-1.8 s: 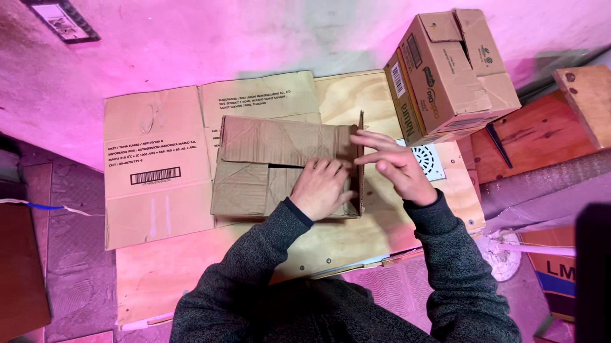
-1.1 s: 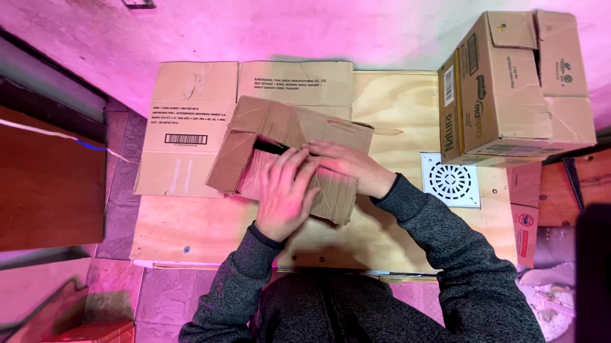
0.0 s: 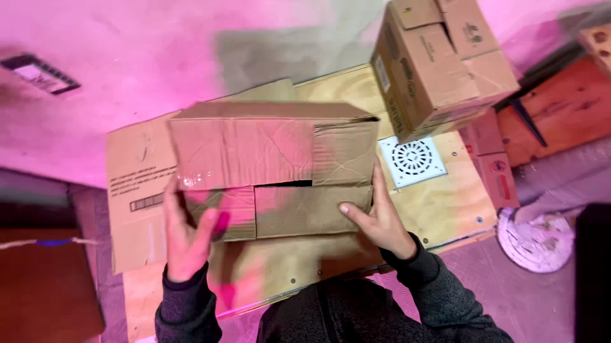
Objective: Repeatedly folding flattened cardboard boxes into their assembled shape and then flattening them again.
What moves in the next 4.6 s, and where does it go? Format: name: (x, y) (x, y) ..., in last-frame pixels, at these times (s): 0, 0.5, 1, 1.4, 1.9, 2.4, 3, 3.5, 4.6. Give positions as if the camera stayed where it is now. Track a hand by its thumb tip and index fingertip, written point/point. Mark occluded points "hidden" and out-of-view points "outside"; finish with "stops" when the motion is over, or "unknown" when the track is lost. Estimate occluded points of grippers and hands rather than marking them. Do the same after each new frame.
plain brown cardboard box: (275, 176) (454, 55) (457, 19) stops
Okey tuna cardboard box: (158, 181) (158, 181) (158, 181) (158, 181) (204, 173) (174, 173) (213, 152) (219, 235) (80, 193)
left hand: (216, 210)/(181, 174) (365, 33)/(341, 28) (423, 98)/(408, 79) (286, 197)/(283, 184) (135, 188)/(117, 192) (77, 179)/(87, 181) (100, 175)/(102, 165) (117, 190)/(97, 200) (29, 53)/(7, 83)
right hand: (344, 204)/(380, 151) (471, 151)/(474, 154) (466, 132)/(486, 112) (314, 189)/(315, 168) (296, 153)/(310, 131) (354, 117)/(355, 116) (392, 87)/(380, 59) (374, 93)/(364, 95) (300, 190)/(287, 186)

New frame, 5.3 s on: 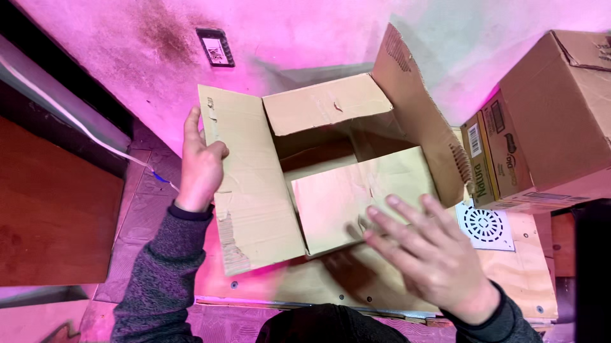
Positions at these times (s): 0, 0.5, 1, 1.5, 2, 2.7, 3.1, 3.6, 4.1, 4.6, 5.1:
Okey tuna cardboard box: (329, 167) (332, 199) (351, 197) (393, 193) (392, 191) (378, 186) (390, 183) (409, 184) (385, 176) (370, 171) (376, 159)
left hand: (222, 151)/(195, 110) (228, 255)/(207, 225) (276, 166)/(276, 144) (275, 299)/(274, 274) (370, 257)/(362, 243) (293, 256)/(278, 201) (285, 230)/(266, 217) (301, 226)/(271, 183) (329, 266)/(337, 213) (325, 166)/(354, 115) (337, 62)/(313, 75)
right hand: (399, 245)/(364, 229) (385, 200)/(383, 167) (368, 225)/(361, 188) (541, 210)/(507, 212) (486, 260)/(433, 229) (429, 237)/(401, 222) (604, 211)/(526, 211) (498, 210)/(557, 179) (511, 192)/(568, 162) (493, 204)/(547, 170) (479, 201)/(513, 167)

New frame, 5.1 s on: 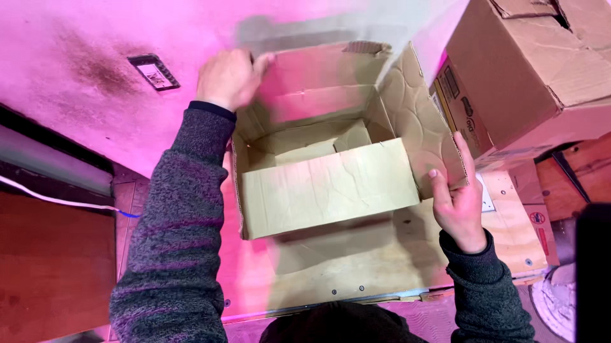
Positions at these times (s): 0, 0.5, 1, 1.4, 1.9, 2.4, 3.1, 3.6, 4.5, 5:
Okey tuna cardboard box: (325, 152) (323, 148) (321, 156) (318, 183) (319, 195) (322, 195) (317, 191) (300, 152) (308, 167) (309, 164)
left hand: (270, 62)/(252, 79) (277, 85)/(209, 59) (342, 167)/(334, 139) (345, 204)/(348, 191) (339, 221)/(333, 218) (340, 206)/(354, 188) (261, 190)/(242, 173) (157, 242)/(188, 206) (302, 203)/(313, 195) (258, 195)/(253, 195)
right hand: (438, 171)/(461, 131) (425, 169)/(449, 134) (422, 179)/(442, 132) (370, 237)/(352, 177) (353, 197)/(343, 179) (350, 187)/(341, 162) (374, 194)/(385, 171) (435, 184)/(432, 190) (345, 203)/(326, 196) (364, 177)/(380, 168)

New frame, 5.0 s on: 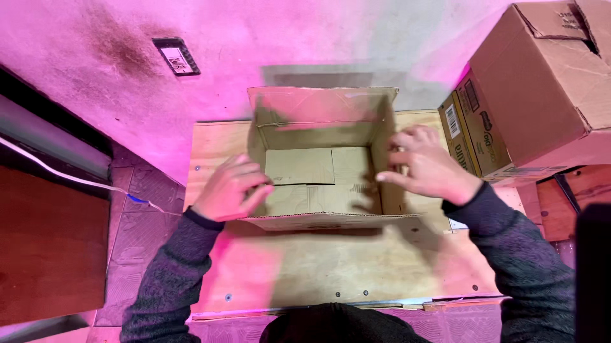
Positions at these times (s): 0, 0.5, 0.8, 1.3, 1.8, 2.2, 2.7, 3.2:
Okey tuna cardboard box: (325, 162) (323, 164) (324, 165) (325, 158) (327, 165) (322, 169) (319, 187) (316, 195)
left hand: (273, 188)/(266, 189) (237, 204)/(212, 180) (255, 203)/(265, 178) (304, 227)/(304, 201) (307, 202)/(304, 197) (386, 175)/(373, 155) (376, 219)/(370, 217) (361, 223)/(361, 220)
right hand: (378, 180)/(394, 173) (408, 183)/(423, 150) (399, 174)/(400, 130) (368, 102)/(391, 73) (373, 142)/(376, 145) (435, 186)/(419, 175) (377, 173)/(375, 184) (328, 199)/(333, 202)

